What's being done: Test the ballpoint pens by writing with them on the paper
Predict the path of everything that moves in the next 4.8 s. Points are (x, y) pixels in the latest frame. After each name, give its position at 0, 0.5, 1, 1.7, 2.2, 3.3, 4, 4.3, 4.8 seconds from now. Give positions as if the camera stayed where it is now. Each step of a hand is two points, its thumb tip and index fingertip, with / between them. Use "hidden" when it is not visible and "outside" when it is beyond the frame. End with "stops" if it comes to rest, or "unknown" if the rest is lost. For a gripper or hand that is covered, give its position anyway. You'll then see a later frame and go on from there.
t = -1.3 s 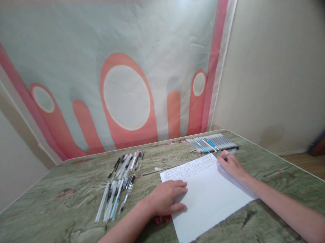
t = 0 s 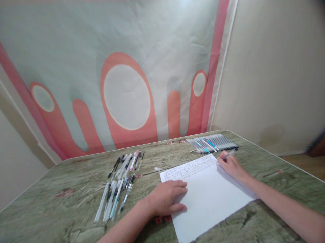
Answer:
slim gray pen with dark end: (226, 156) (227, 155) (224, 162) (167, 177) (172, 172) (171, 164) stops
small translucent pen cap: (157, 169) (157, 169) (157, 169) (145, 174) (156, 170) hidden hidden hidden hidden
left hand: (188, 213)/(191, 193) (188, 213)/(191, 194) (180, 202)/(181, 188) (145, 175)/(144, 176) (157, 165)/(156, 167) (156, 167)/(156, 163) stops
right hand: (220, 159)/(221, 161) (220, 158)/(222, 161) (210, 162)/(209, 159) (162, 177)/(161, 175) (168, 171)/(165, 168) (170, 163)/(169, 164) stops

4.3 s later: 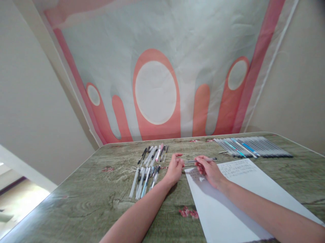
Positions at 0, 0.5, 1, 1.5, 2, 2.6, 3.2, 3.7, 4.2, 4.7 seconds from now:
left hand: (184, 160)/(182, 156) (184, 160)/(183, 156) (182, 159)/(181, 156) (182, 158)/(181, 156) (182, 158)/(181, 156) (183, 158)/(182, 156) (182, 157)/(182, 156) (184, 167)/(183, 163) (182, 161)/(182, 159) (188, 165)/(189, 162)

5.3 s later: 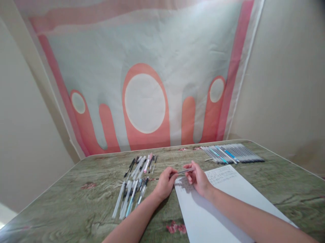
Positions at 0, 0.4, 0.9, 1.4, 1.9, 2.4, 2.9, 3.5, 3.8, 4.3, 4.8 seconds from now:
slim gray pen with dark end: (184, 171) (182, 172) (181, 170) (183, 167) (207, 153) (206, 153) hidden hidden hidden hidden hidden
left hand: (177, 175)/(178, 175) (176, 175)/(176, 175) (175, 173)/(176, 172) (174, 171)/(174, 167) (169, 171)/(171, 166) (170, 173)/(174, 169) (171, 174)/(175, 170) (168, 175)/(170, 170) (151, 168)/(154, 166) (154, 171)/(154, 172) (156, 172)/(154, 172)
right hand: (192, 162)/(186, 167) (189, 166)/(185, 168) (189, 164)/(186, 167) (190, 168)/(189, 168) (215, 157)/(215, 159) (215, 159)/(216, 158) (204, 152)/(206, 145) (210, 155)/(209, 149) (197, 162)/(195, 157) (179, 189)/(174, 183) (165, 168)/(159, 164)

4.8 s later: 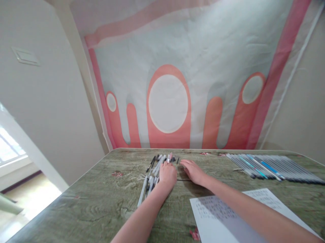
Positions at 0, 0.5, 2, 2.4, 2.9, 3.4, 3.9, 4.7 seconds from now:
clear pen with black grip: (172, 161) (174, 165) (181, 167) (185, 167) (200, 173) (202, 173) (200, 172) (191, 167)
thin black ink refill: (177, 162) (184, 174) (200, 167) (202, 156) (211, 143) (211, 143) (201, 156) hidden
left hand: (177, 171)/(175, 171) (179, 173)/(176, 175) (184, 165)/(183, 167) (189, 167)/(188, 168) (201, 177)/(204, 173) (202, 179)/(205, 173) (201, 178)/(203, 172) (194, 172)/(196, 170)
right hand: (186, 168)/(180, 164) (186, 171)/(183, 173) (208, 171)/(204, 172) (204, 158)/(201, 158) (212, 142)/(210, 142) (211, 145)/(209, 144) (204, 157)/(202, 156) (175, 161)/(178, 160)

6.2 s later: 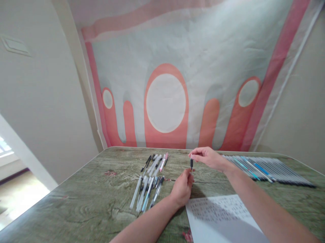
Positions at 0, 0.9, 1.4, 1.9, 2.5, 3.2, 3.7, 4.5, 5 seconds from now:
white sheet of paper with handwriting: (234, 221) (234, 221) (234, 221) (234, 221) (234, 221) (234, 221) (252, 236) (223, 208) (219, 206)
clear pen with black grip: (191, 171) (188, 168) (188, 167) (190, 168) (189, 167) (214, 165) (242, 231) (242, 172) (254, 174)
small metal pen tip cone: (191, 156) (187, 154) (188, 154) (190, 154) (190, 153) (214, 176) (237, 198) (229, 171) hidden
left hand: (193, 177)/(194, 172) (189, 174)/(191, 171) (190, 175)/(192, 174) (191, 176)/(193, 171) (191, 174)/(192, 169) (203, 186)/(200, 172) (197, 185)/(198, 180) (206, 201)/(205, 188) (227, 228)/(227, 205)
right hand: (192, 157)/(189, 157) (196, 168)/(187, 157) (188, 166)/(184, 155) (190, 157)/(189, 162) (190, 154)/(186, 156) (217, 166)/(214, 166) outside/(224, 219) (241, 170)/(232, 164) (243, 171)/(242, 174)

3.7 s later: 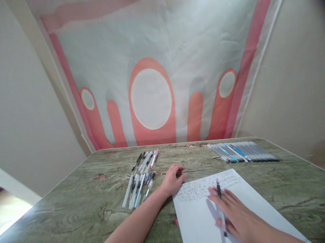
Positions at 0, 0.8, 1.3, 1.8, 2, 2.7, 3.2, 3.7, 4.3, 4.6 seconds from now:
white sheet of paper with handwriting: (226, 211) (207, 192) (204, 191) stops
clear pen with black grip: (222, 208) (222, 157) (232, 158) stops
small metal pen tip cone: (217, 181) (210, 159) hidden hidden hidden hidden hidden hidden hidden hidden
left hand: (184, 175)/(185, 171) (192, 188)/(192, 177) (209, 208)/(210, 188) unknown
right hand: (221, 222)/(208, 201) (220, 157)/(214, 152) (223, 157)/(223, 159) (225, 157)/(225, 163) stops

